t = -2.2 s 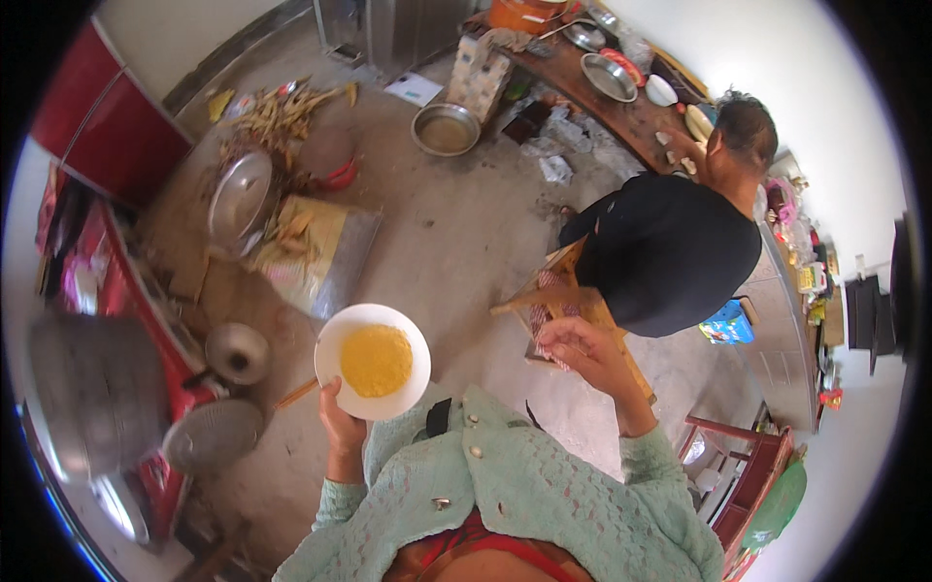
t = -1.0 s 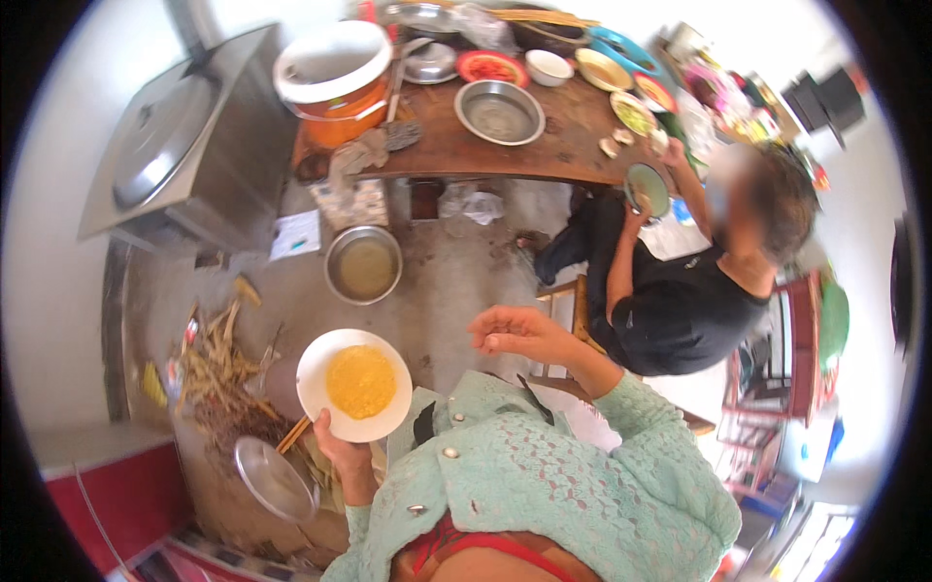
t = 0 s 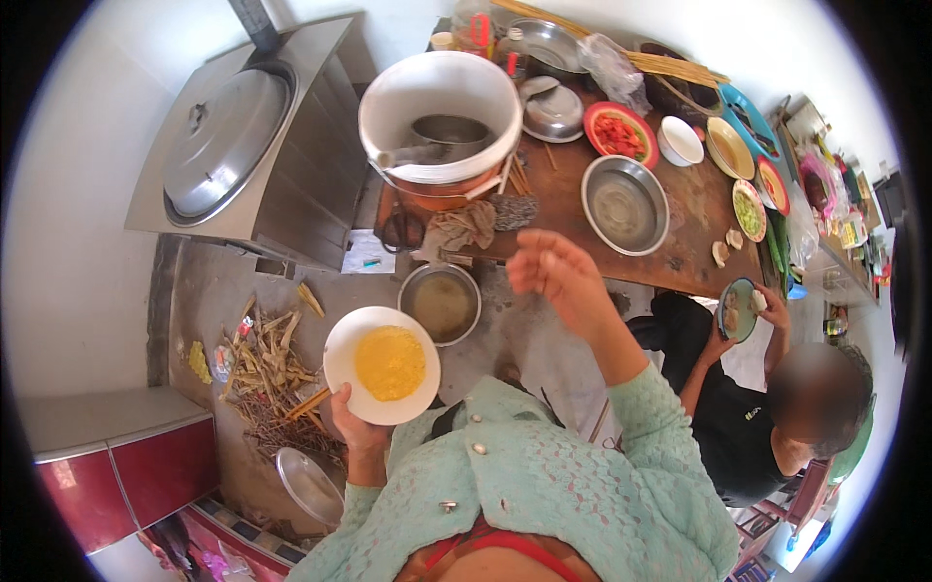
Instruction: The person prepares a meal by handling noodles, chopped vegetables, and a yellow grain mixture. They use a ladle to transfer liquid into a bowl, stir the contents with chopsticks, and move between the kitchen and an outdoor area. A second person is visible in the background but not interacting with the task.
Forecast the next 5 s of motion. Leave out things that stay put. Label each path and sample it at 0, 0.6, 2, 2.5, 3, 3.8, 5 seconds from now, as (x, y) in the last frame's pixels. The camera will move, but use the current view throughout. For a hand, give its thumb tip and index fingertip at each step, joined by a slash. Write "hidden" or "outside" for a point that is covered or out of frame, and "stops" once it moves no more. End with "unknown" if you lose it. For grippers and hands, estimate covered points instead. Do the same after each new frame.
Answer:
white bowl of yellow grain: (382, 365) (330, 325) (343, 334) (356, 309) (383, 251) (368, 208) (367, 204)
pair of wooden chopsticks: (307, 404) hidden (279, 374) (287, 345) (311, 277) (295, 236) (295, 237)
large metal water ladle: (434, 144) (429, 131) (427, 144) (439, 125) (463, 81) (400, 129) (419, 132)
left hand: (346, 384)/(362, 351) (293, 339)/(310, 321) (308, 356)/(324, 333) (317, 327)/(333, 308) (342, 264)/(357, 247) (326, 220)/(345, 207) (327, 218)/(343, 207)
right hand: (547, 255)/(524, 240) (405, 137)/(383, 147) (463, 154)/(466, 156) (520, 139)/(510, 143) (602, 161)/(562, 130) (594, 287)/(545, 191) (589, 314)/(555, 208)

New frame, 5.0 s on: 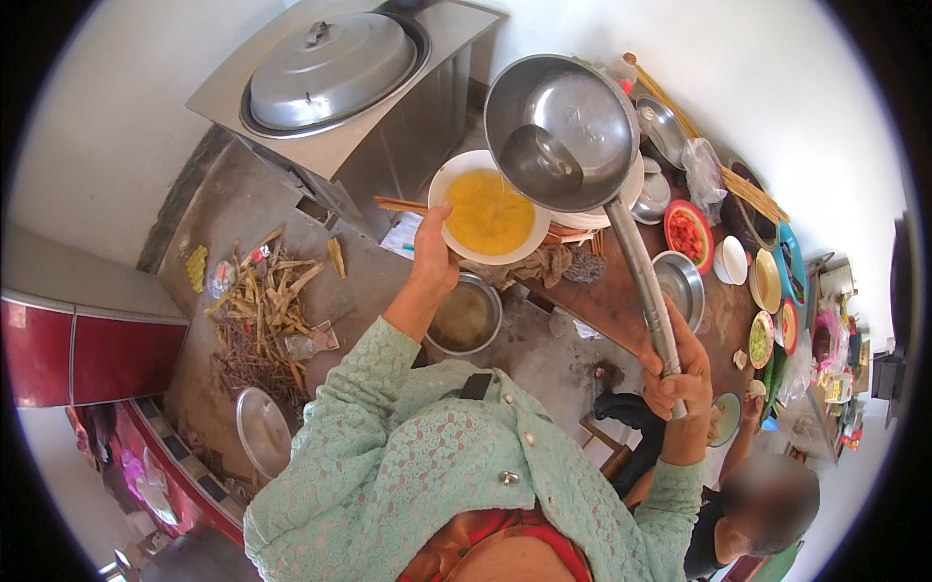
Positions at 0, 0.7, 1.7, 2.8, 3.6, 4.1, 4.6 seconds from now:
white bowl of yellow grain: (488, 210) (489, 218) (460, 259) (488, 242) (496, 213) (492, 216) (468, 234)
pair of wooden chopsticks: (402, 205) (398, 216) (367, 261) (401, 239) (412, 206) (406, 210) (377, 230)
large metal water ladle: (597, 186) (623, 178) (578, 187) (636, 166) (595, 169) (602, 160) (610, 170)
left hand: (447, 204)/(459, 200) (443, 216)/(458, 208) (417, 258)/(433, 246) (445, 240)/(459, 230) (455, 208)/(468, 203) (449, 212)/(461, 205) (424, 232)/(437, 221)
right hand: (668, 386)/(662, 295) (690, 317)/(665, 267) (613, 214)/(608, 215) (712, 259)/(686, 221) (702, 356)/(680, 266) (699, 355)/(675, 266) (658, 253)/(635, 225)

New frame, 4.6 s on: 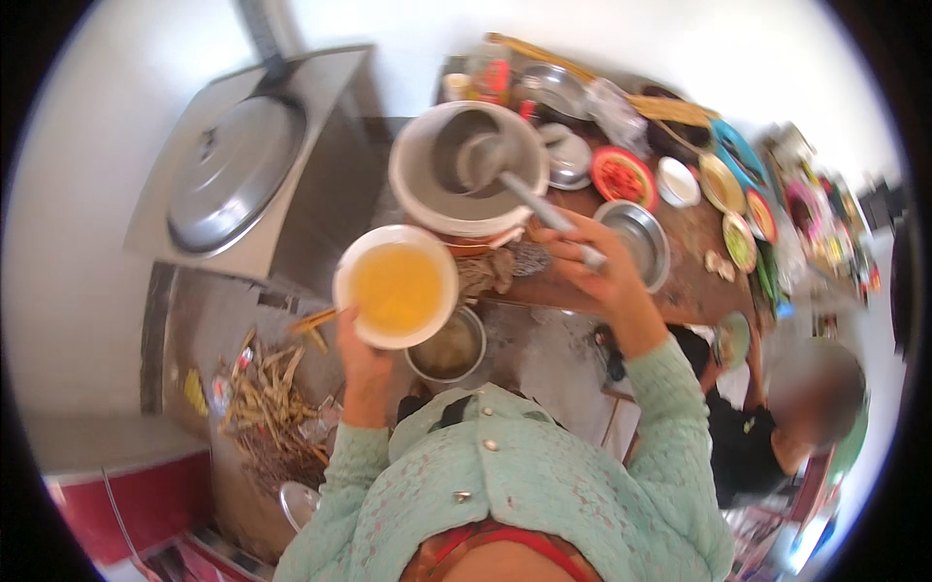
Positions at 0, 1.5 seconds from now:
white bowl of yellow grain: (396, 287) (479, 333)
pair of wooden chopsticks: (315, 319) (400, 336)
large metal water ladle: (495, 170) (487, 201)
left hand: (354, 303)/(364, 286) (439, 332)/(460, 321)
right hand: (574, 231)/(543, 211) (553, 351)/(544, 356)

